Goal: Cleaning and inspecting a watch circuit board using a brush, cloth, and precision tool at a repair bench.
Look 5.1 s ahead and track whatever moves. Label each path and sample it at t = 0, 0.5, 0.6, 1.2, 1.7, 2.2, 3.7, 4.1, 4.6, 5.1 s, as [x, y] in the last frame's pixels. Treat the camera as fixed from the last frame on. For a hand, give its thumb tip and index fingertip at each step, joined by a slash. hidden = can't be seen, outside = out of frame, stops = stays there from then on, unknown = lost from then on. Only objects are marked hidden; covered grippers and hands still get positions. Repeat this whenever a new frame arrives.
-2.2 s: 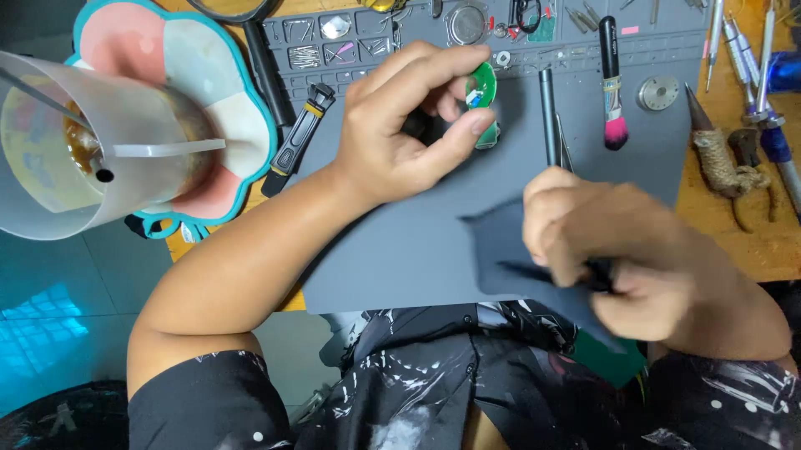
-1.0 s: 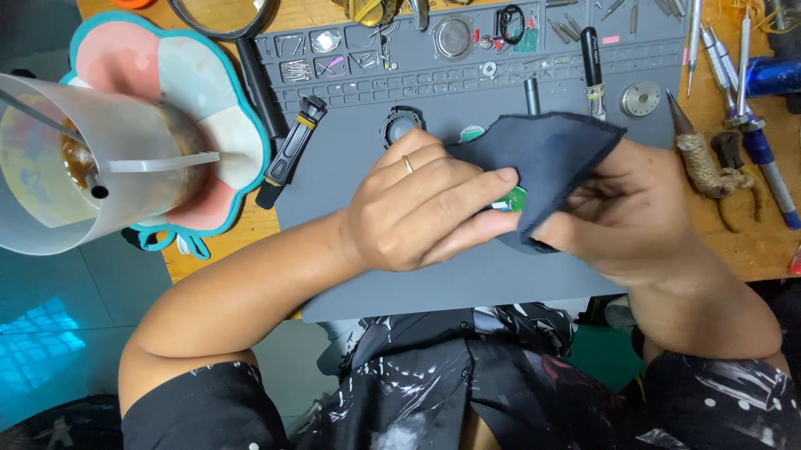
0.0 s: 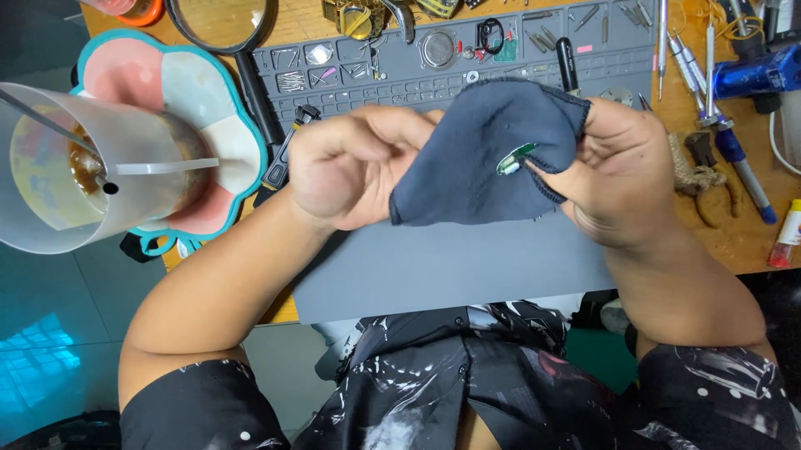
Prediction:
round green circuit board: [516, 159] [482, 157] [483, 162] [479, 153] hidden hidden hidden [496, 141] [494, 136] hidden
dark navy cleaning cloth: [491, 155] [476, 166] [475, 166] [470, 169] [475, 174] [466, 168] [459, 169] [463, 162] [458, 163] [452, 158]
left hand: [380, 152]/[442, 156] [456, 176]/[447, 183] [452, 181]/[443, 183] [465, 176]/[478, 158] [476, 159]/[473, 169] [470, 161]/[456, 176] [472, 160]/[467, 162] [457, 141]/[476, 142] [459, 144]/[467, 138] [456, 142]/[459, 100]
right hand: [519, 156]/[530, 134] [495, 160]/[497, 156] [490, 165]/[492, 159] [496, 153]/[495, 141] [504, 141]/[496, 166] [503, 135]/[493, 157] [511, 153]/[507, 141] [524, 136]/[518, 122] [526, 130]/[528, 117] [516, 133]/[515, 117]

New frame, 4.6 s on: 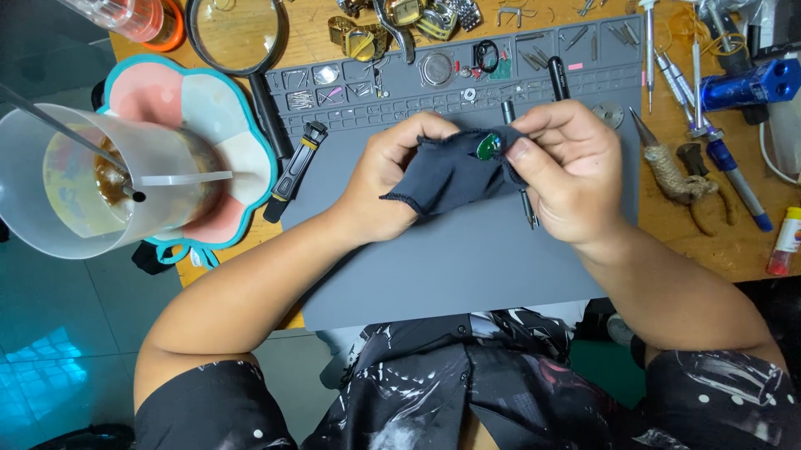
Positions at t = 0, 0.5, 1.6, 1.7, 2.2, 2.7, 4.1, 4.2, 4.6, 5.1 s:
dark navy cleaning cloth: [456, 171] [450, 167] [439, 245] [434, 243] [427, 242] [433, 256] [428, 229] [432, 234] [427, 226] [428, 233]
left hand: [454, 153]/[462, 147] [452, 152]/[455, 113] [411, 226]/[424, 232] [407, 225]/[420, 227] [400, 229]/[404, 223] [405, 234]/[410, 237] [406, 221]/[416, 205] [418, 228]/[419, 210] [412, 217]/[415, 217] [412, 220]/[411, 224]
right hand: [519, 140]/[521, 129] [510, 143]/[509, 128] [454, 217]/[442, 219] [449, 217]/[433, 212] [434, 210]/[418, 204] [433, 216]/[424, 220] [456, 207]/[449, 192] [456, 206]/[451, 186] [457, 203]/[449, 182] [462, 207]/[454, 205]

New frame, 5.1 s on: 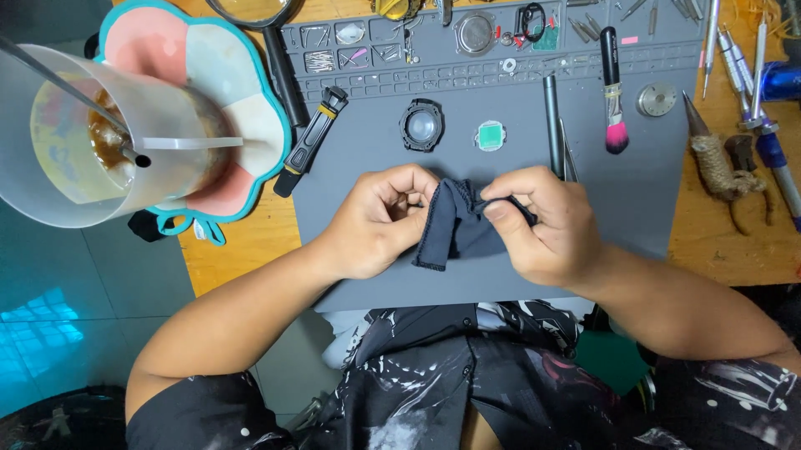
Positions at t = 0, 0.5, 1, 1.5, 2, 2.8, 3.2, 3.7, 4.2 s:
dark navy cleaning cloth: [459, 224] [459, 225] [463, 225] [455, 219] [459, 220] [466, 201] [460, 208] [459, 207] [449, 206]
left hand: [442, 208]/[441, 212] [439, 215]/[439, 211] [455, 222]/[442, 207] [443, 211]/[439, 200] [447, 223]/[448, 210] [441, 202]/[441, 193] [440, 206]/[440, 195] [451, 215]/[441, 211] [448, 210]/[435, 215]
right hand: [500, 197]/[491, 195] [492, 204]/[491, 201] [498, 195]/[503, 200] [472, 214]/[492, 175] [469, 214]/[471, 175] [506, 198]/[503, 219] [474, 200]/[476, 198] [461, 214]/[456, 207] [472, 207]/[463, 198]

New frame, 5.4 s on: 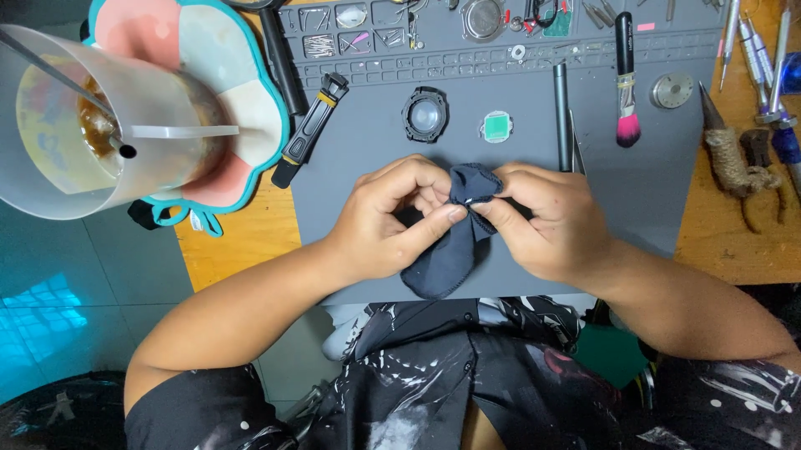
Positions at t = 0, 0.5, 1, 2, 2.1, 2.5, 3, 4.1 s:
round green circuit board: [471, 201] hidden hidden [471, 224] [472, 224] [473, 217] [458, 222] [513, 140]
dark navy cleaning cloth: [453, 231] [455, 222] [459, 221] [488, 239] [487, 239] [488, 232] [546, 222] [652, 124]
left hand: [459, 205]/[450, 197] [447, 207]/[460, 192] [453, 207]/[449, 213] [473, 236]/[466, 194] [475, 235]/[471, 198] [480, 236]/[473, 194] [467, 242]/[454, 199] [514, 168]/[509, 118]
right hand: [483, 190]/[488, 207] [471, 194]/[485, 192] [476, 197]/[474, 198] [492, 214]/[496, 199] [488, 213]/[495, 203] [494, 204]/[503, 197] [575, 181]/[577, 156] [629, 128]/[638, 90]

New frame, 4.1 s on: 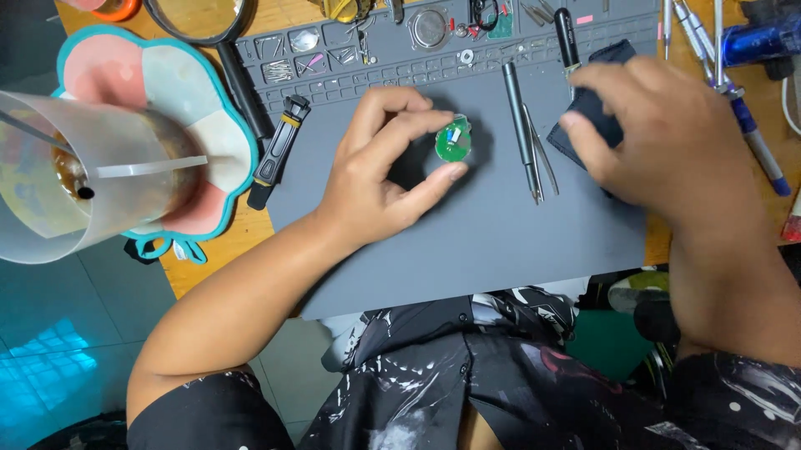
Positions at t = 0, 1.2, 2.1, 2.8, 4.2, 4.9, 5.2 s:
round green circuit board: [453, 140] [420, 72] hidden [400, 59] [410, 69] [403, 61] [391, 52]
dark navy cleaning cloth: [593, 110] hidden [657, 131] stops
pink-bristled brush with black handle: [571, 58] [558, 34] [467, 43] [497, 20] [470, 61] [501, 14] [499, 28]
left hand: [458, 166]/[447, 120] [433, 90]/[409, 53] [422, 80]/[391, 41] [409, 80]/[390, 32] [424, 94]/[405, 47] [414, 84]/[392, 38] [399, 73]/[380, 27]
right hand: [574, 116]/[578, 80] [557, 55]/[553, 9] [485, 44]/[486, 17] [522, 25]/[523, 5] [489, 64]/[490, 40] [519, 21]/outside [519, 37]/[520, 11]

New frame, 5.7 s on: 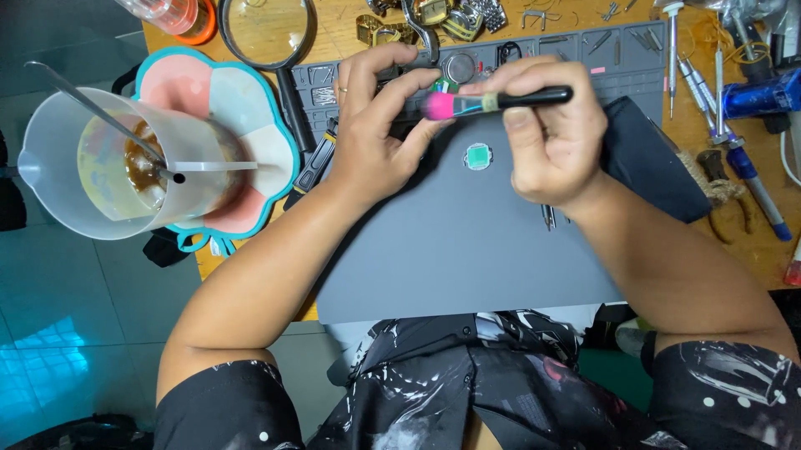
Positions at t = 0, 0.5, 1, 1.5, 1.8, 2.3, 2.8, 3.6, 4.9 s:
round green circuit board: [444, 94] [445, 103] [440, 104] [436, 100] [440, 103] [429, 89] [441, 108] [426, 87] [474, 157]
pink-bristled brush with black handle: [498, 101] [520, 73] [503, 100] [531, 77] [524, 110] [519, 98] [518, 110] [513, 109] hidden
left hand: [450, 113]/[434, 74] [454, 117]/[436, 83] [453, 117]/[433, 84] [445, 117]/[423, 80] [447, 123]/[431, 84] [431, 111]/[423, 66] [440, 128]/[437, 90] [418, 108]/[446, 87] [483, 174]/[460, 142]
right hand: [515, 107]/[517, 92] [537, 81]/[538, 62] [516, 104]/[517, 90] [546, 82]/[549, 66] [535, 120]/[543, 100] [531, 108]/[542, 87] [526, 118]/[537, 101] [528, 119]/[546, 103] [614, 148]/[620, 93]

